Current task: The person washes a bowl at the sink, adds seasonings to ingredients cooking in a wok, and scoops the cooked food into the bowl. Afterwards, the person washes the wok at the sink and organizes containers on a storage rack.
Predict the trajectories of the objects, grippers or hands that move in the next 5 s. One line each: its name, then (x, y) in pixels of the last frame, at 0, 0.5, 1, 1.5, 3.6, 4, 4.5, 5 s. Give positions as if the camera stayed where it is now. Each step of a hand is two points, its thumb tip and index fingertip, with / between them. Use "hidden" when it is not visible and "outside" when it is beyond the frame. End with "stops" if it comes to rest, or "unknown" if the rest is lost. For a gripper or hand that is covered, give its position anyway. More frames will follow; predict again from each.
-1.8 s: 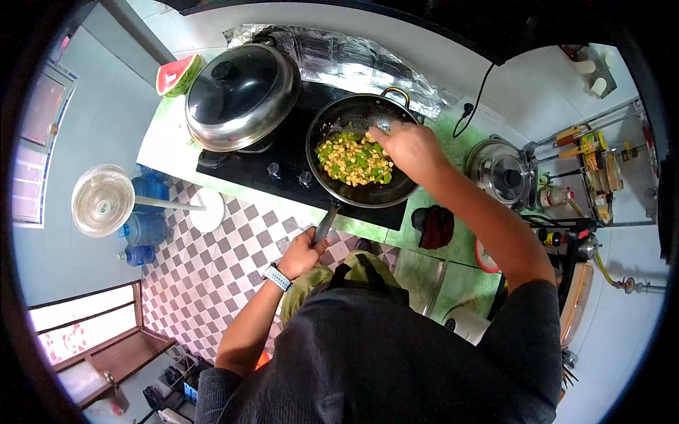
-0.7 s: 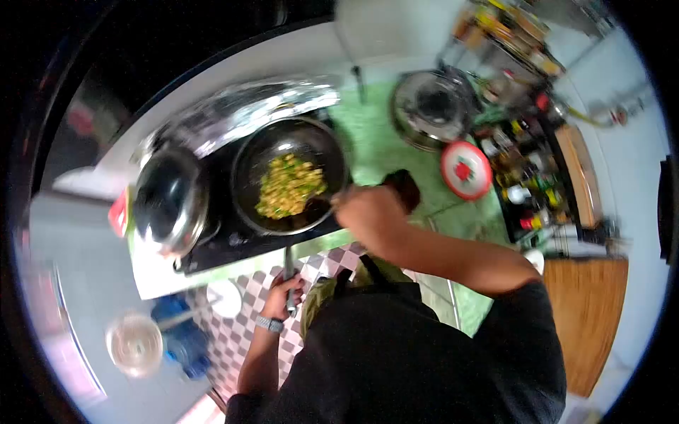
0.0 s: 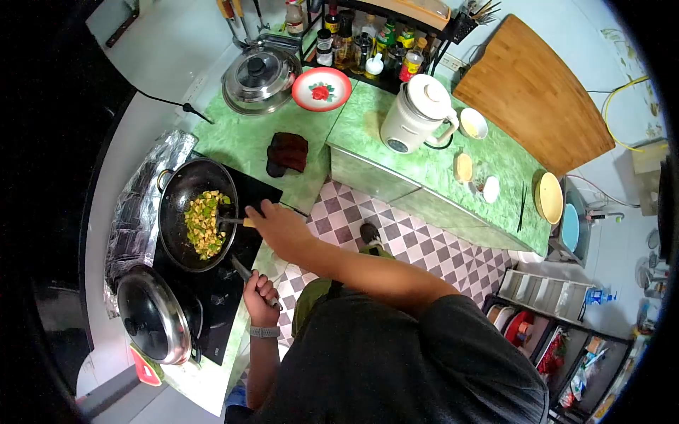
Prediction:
black wok: (198, 214) (205, 210) (218, 207) (210, 209) (203, 209) (194, 213) (190, 216) (194, 209)
large yellow bowl: (548, 197) (548, 197) (548, 197) (549, 195) (574, 241) (435, 205) (311, 161) (279, 151)
left hand: (254, 273)/(254, 279) (250, 272)/(252, 275) (245, 272)/(252, 277) (233, 278)/(240, 286) (255, 277)/(257, 278) stops
right hand: (267, 230)/(253, 209) (375, 220)/(369, 197) (516, 221)/(516, 218) (543, 212)/(537, 212) (567, 268)/(565, 272) (459, 235)/(456, 234) (341, 170)/(340, 170) (308, 152)/(309, 155)

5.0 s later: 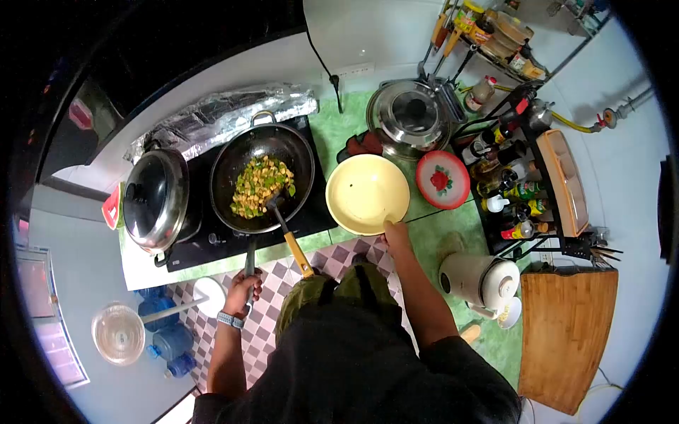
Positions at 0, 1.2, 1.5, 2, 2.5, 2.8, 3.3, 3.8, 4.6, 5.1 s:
black wok: (262, 178) (240, 187) (242, 187) (242, 187) (246, 185) (248, 185) (254, 184) (254, 184) (307, 151) (335, 154)
metal spatula with wooden handle: (287, 233) (280, 201) (247, 180) (244, 171) (259, 170) (249, 165) (247, 205) (284, 168) (365, 171) (400, 181)
left hand: (257, 278)/(259, 275) (256, 268)/(258, 270) (259, 270)/(261, 272) (259, 269)/(264, 273) (262, 269)/(262, 275) (264, 270)/(261, 279) (268, 270)/(268, 274) (264, 285)/(256, 282) (278, 265)/(268, 263) (286, 255)/(280, 253)
right hand: (385, 220)/(384, 221) (302, 225)/(318, 226) (252, 188)/(257, 178) (246, 178)/(243, 166) (262, 175)/(265, 162) (252, 177)/(251, 165) (263, 214)/(258, 199) (291, 183)/(297, 174) (382, 193)/(386, 182) (412, 201)/(416, 193)

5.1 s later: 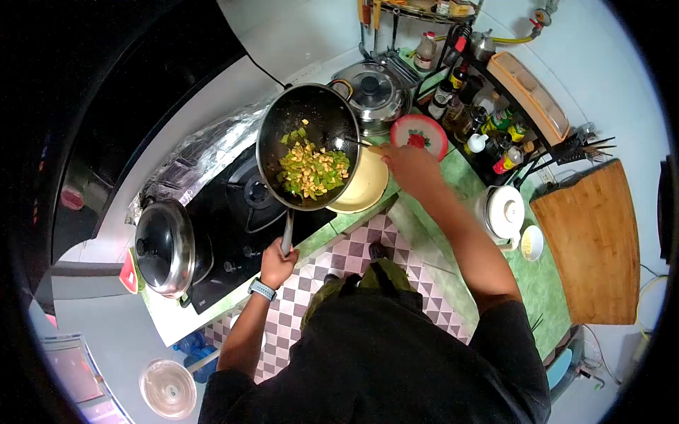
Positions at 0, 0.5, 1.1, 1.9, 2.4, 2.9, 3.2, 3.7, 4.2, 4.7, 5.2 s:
black wok: (308, 147) (318, 142) (317, 139) (317, 131) (317, 135) (317, 132) (318, 126) (325, 127) (319, 129) (314, 126) (313, 127)
metal spatula with wooden handle: (370, 147) (381, 143) (386, 147) (370, 167) (378, 177) (380, 172) (373, 171) (392, 146) (378, 149) (388, 152) (387, 175)
left hand: (295, 252)/(288, 252) (292, 244)/(286, 244) (279, 239)/(276, 238) (279, 230)/(272, 230) (275, 234)/(270, 233) (279, 235)/(273, 238) (288, 235)/(282, 238) (297, 236)/(290, 238) (293, 239)/(287, 240) stops
right hand: (386, 160)/(387, 152) (397, 161)/(397, 152) (399, 166)/(397, 151) (387, 183)/(383, 171) (393, 192)/(389, 176) (398, 191)/(395, 175) (396, 186)/(389, 170) (408, 162)/(400, 148) (399, 170)/(392, 154) (408, 175)/(400, 162) (403, 195)/(394, 179)

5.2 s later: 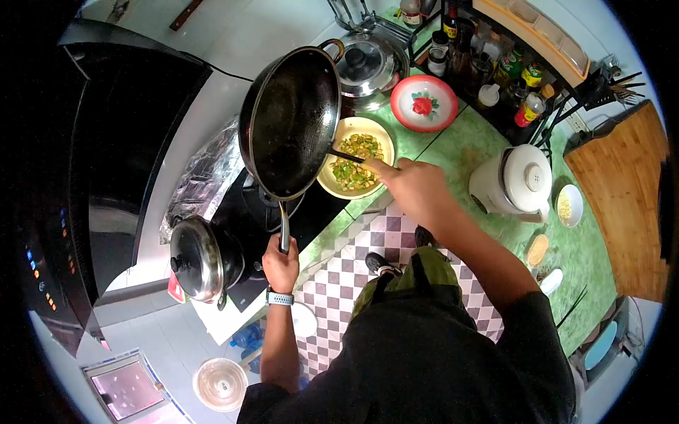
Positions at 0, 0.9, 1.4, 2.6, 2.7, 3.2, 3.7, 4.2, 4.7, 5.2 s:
black wok: (290, 123) (286, 127) (280, 132) (271, 165) (272, 169) (272, 188) (259, 206) (254, 227) (303, 266) (470, 328)
metal spatula with wooden handle: (363, 161) (353, 142) (379, 166) (401, 172) (410, 166) (319, 208) (271, 242) (271, 242) (311, 283) (439, 368)
left hand: (292, 239)/(287, 240) (295, 243)/(290, 244) (298, 246)/(292, 249) (317, 261)/(314, 262) (318, 262)/(315, 263) (318, 279)/(316, 277) (303, 303)/(300, 301) (294, 323)/(289, 321) (306, 356)/(302, 355) (377, 396)/(376, 395)
right hand: (390, 179)/(376, 163) (387, 159)/(367, 139) (406, 187)/(395, 168) (431, 198)/(426, 175) (436, 191)/(431, 168) (339, 233)/(342, 212) (328, 267)/(328, 242) (328, 323)/(335, 315) (325, 349)/(326, 347) (426, 412)/(423, 406)

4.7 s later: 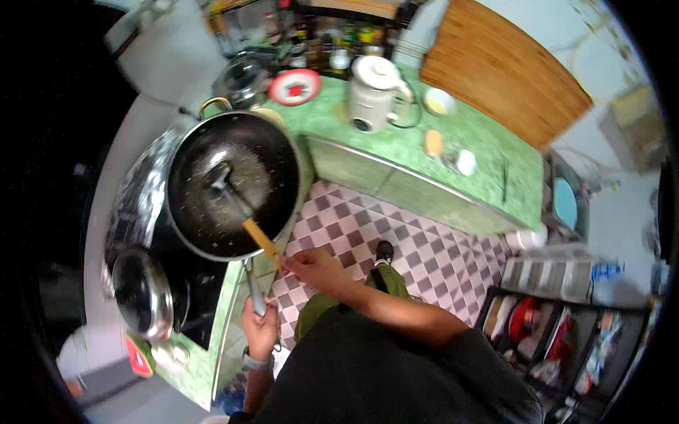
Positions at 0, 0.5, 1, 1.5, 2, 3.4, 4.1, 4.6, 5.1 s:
black wok: (233, 184) (461, 174) (582, 193) (604, 195) (602, 185) (590, 201) (594, 205) (595, 203) (596, 194)
metal spatula with wooden handle: (247, 222) (404, 221) (556, 223) (592, 227) (606, 221) (600, 230) (605, 230) (606, 231) (610, 231)
left hand: (275, 306)/(269, 303) (375, 304)/(372, 300) (500, 260)/(499, 258) (548, 226)/(543, 222) (563, 202)/(560, 198) (558, 190)/(558, 189) (562, 211)/(557, 205) (562, 222)/(557, 219) (564, 228)/(560, 225)
right hand: (283, 261)/(286, 273) (436, 278)/(429, 283) (551, 249)/(561, 248) (584, 247)/(585, 253) (600, 237)/(601, 242) (593, 245)/(594, 247) (598, 243)/(596, 247) (599, 245)/(598, 249) (604, 245)/(603, 248)

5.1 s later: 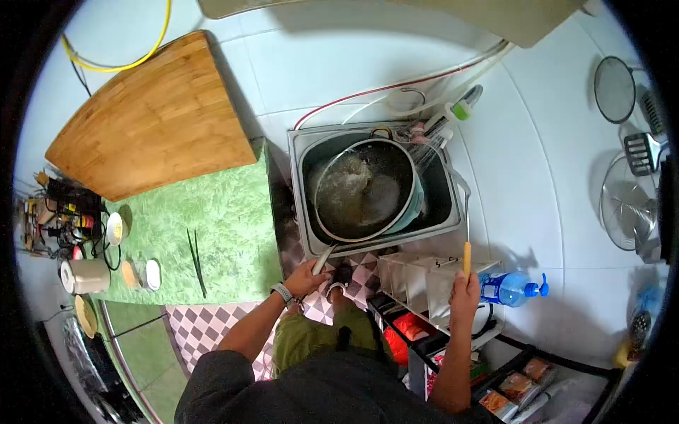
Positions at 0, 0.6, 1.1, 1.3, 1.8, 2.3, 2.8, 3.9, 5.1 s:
black wok: (364, 190) (334, 186) (352, 173) (368, 185) (393, 191) (399, 183) (358, 192) (280, 253) hidden
metal spatula with wooden handle: (467, 240) (470, 242) (469, 246) (471, 245) (464, 236) (428, 216) (398, 224) (300, 287) hidden
orange stool: hidden hidden hidden hidden hidden hidden hidden (246, 408) (134, 369)
clear plastic spice container: (141, 275) (141, 275) (141, 275) (141, 275) (141, 275) (141, 275) (141, 275) (141, 275) (119, 277)
left hand: (329, 276)/(320, 274) (322, 278)/(315, 277) (322, 276)/(315, 273) (320, 271)/(314, 267) (315, 251)/(308, 244) (332, 238)/(321, 229) (319, 252)/(316, 237) (252, 394)/(255, 394) (127, 295)/(123, 289)
right hand: (460, 272)/(458, 276) (466, 275)/(463, 284) (468, 277)/(464, 285) (467, 275)/(462, 281) (451, 267)/(449, 275) (430, 232)/(419, 244) (420, 235)/(415, 246) (230, 285)/(226, 272) (124, 268)/(114, 259)

